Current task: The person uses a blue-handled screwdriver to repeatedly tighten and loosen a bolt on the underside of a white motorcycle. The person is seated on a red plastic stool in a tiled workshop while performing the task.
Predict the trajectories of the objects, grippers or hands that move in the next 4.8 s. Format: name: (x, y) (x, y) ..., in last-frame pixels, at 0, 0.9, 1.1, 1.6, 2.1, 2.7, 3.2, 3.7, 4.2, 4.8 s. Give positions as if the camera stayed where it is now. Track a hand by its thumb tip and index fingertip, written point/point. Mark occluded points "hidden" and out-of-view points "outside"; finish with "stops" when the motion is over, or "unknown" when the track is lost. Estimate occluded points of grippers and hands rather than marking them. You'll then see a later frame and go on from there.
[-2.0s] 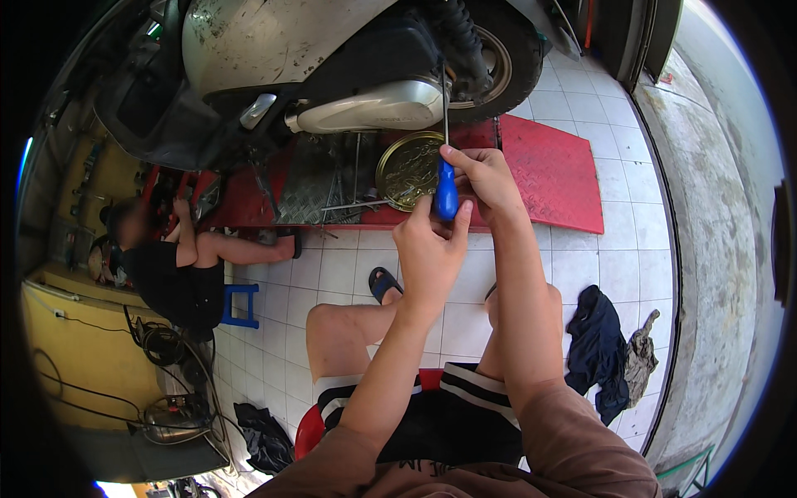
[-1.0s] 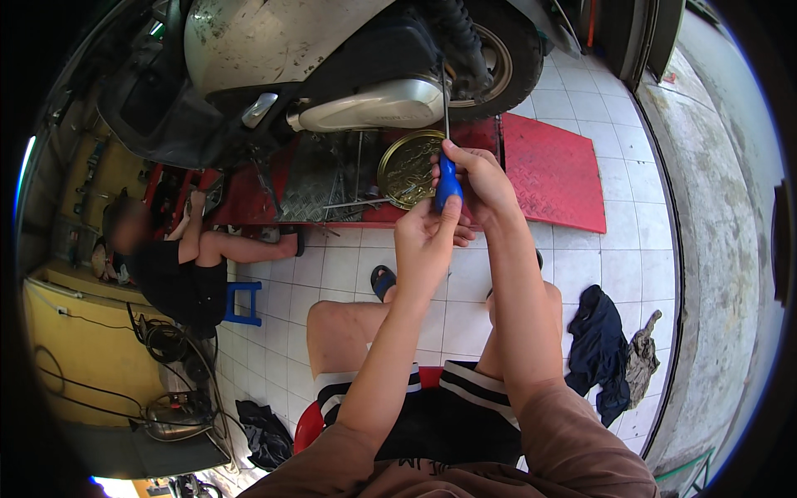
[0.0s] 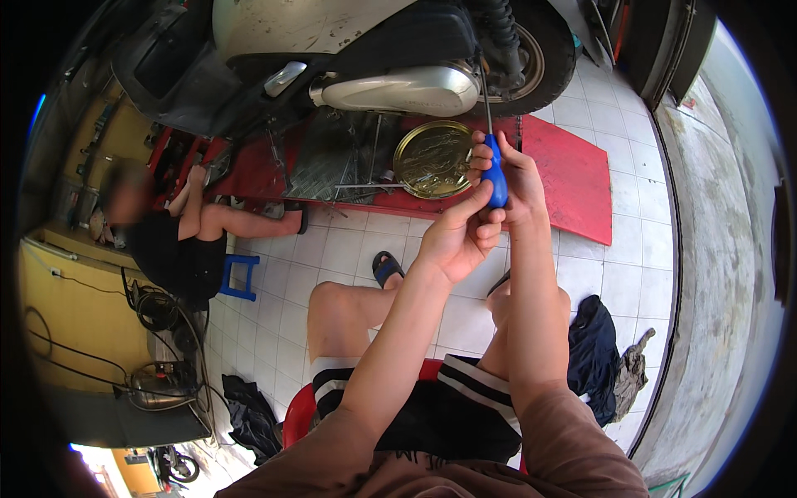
blue-handled screwdriver: (492, 152) (489, 155) (486, 152) (525, 191) (555, 198) (528, 186) (514, 183) (517, 184) (521, 183) (484, 151)
small metal screw: hidden hidden hidden hidden (472, 152) (448, 146) (426, 144) (431, 148) (428, 145) (456, 7)
left hand: (483, 181)/(499, 195) (471, 179)/(497, 197) (471, 175)/(495, 193) (497, 222)/(495, 232) (473, 173)/(472, 168) (448, 153)/(451, 147) (422, 145)/(430, 141) (427, 148)/(433, 144) (424, 140)/(430, 141) (466, 13)/(456, 11)
right hand: (507, 131)/(480, 136) (499, 134)/(492, 156) (497, 133)/(486, 152) (525, 185)/(527, 193) (557, 199)/(558, 207) (550, 199)/(551, 203) (539, 199)/(539, 199) (542, 200)/(539, 190) (540, 202)/(538, 187) (479, 142)/(483, 148)

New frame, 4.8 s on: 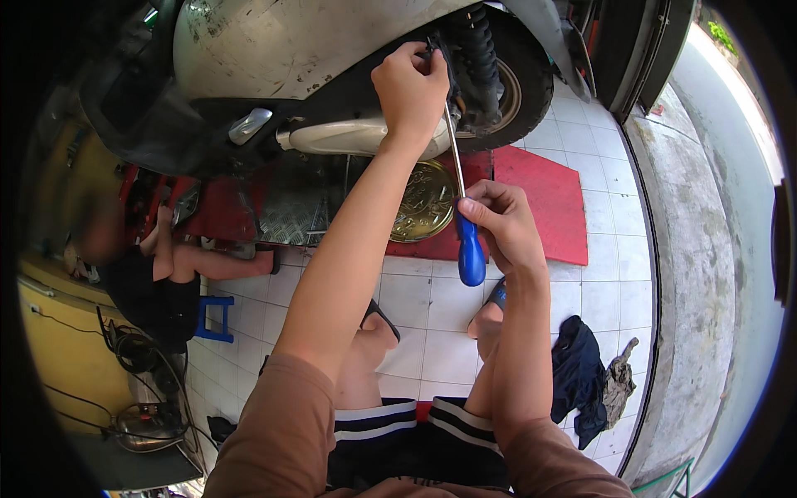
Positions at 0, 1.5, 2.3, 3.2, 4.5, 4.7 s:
blue-handled screwdriver: (464, 209) (394, 164) (403, 162) (405, 171) (426, 154) (420, 158)
left hand: (441, 52)/(429, 49) (343, 223)/(406, 253) (408, 237)/(382, 226) (415, 247)/(396, 211) (427, 245)/(420, 199) (418, 231)/(416, 210)
right hand: (459, 202)/(462, 205) (415, 148)/(385, 132) (419, 153)/(371, 158) (424, 161)/(387, 145) (450, 146)/(421, 161) (450, 152)/(405, 161)

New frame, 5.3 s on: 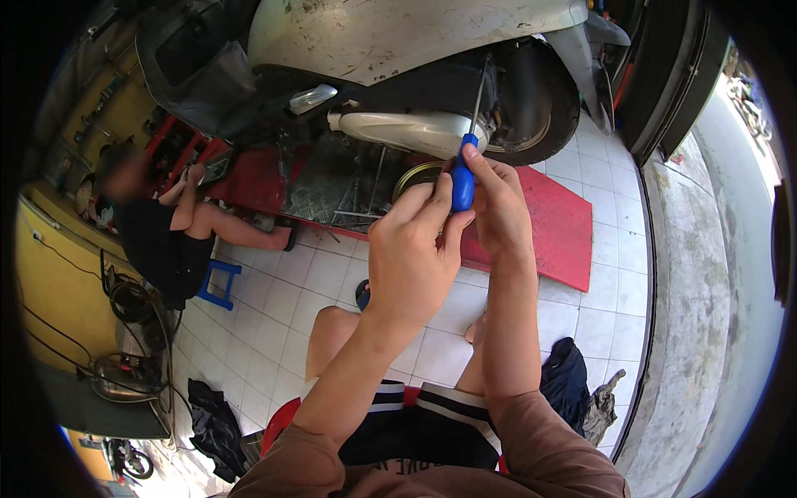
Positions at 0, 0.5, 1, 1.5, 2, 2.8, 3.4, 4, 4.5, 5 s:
blue-handled screwdriver: (468, 147) (462, 144) (468, 140) (463, 137) (474, 137) (456, 135) (483, 132) (452, 136) (454, 135) (469, 140)
left hand: (463, 210)/(451, 179) (458, 192)/(447, 179) (470, 196)/(449, 171) (461, 192)/(443, 168) (475, 199)/(458, 168) (439, 195)/(451, 179) (441, 171)/(491, 199) (425, 165)/(438, 185) (452, 186)/(432, 170) (463, 186)/(456, 178)
right hand: (470, 144)/(448, 167) (481, 139)/(444, 147) (486, 137)/(450, 146) (483, 132)/(450, 131) (491, 126)/(460, 137) (473, 124)/(444, 141) (508, 141)/(465, 121) (471, 139)/(436, 124) (467, 131)/(444, 142) (484, 127)/(452, 138)

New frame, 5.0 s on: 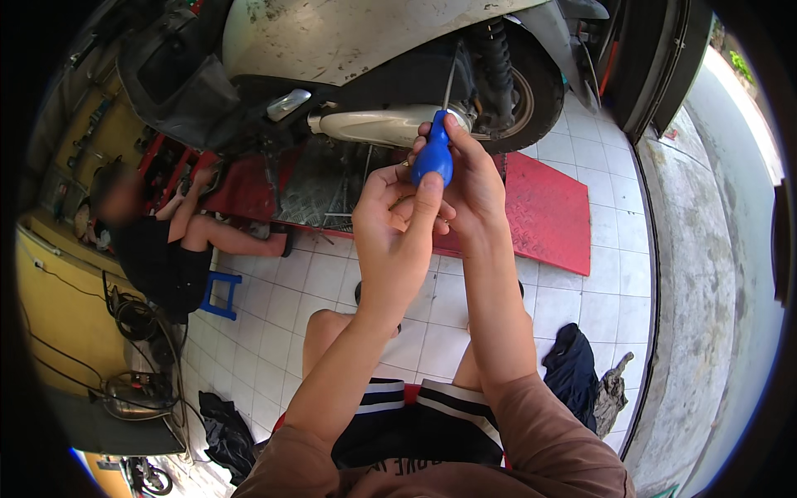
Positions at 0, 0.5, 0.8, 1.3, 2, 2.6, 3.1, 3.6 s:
blue-handled screwdriver: (438, 129) (434, 136) (434, 139) (433, 136) (443, 128) (431, 138) (434, 130) (447, 157)
left hand: (433, 177)/(427, 170) (427, 198)/(425, 169) (436, 191)/(416, 173) (435, 192)/(415, 171) (439, 173)/(428, 177) (432, 191)/(410, 173) (403, 163)/(439, 188) (440, 223)/(426, 223)
right hand: (454, 114)/(424, 129) (446, 119)/(429, 140) (445, 119)/(425, 135) (451, 116)/(423, 134) (464, 117)/(431, 121) (440, 113)/(417, 138) (446, 114)/(418, 131) (442, 156)/(435, 170)

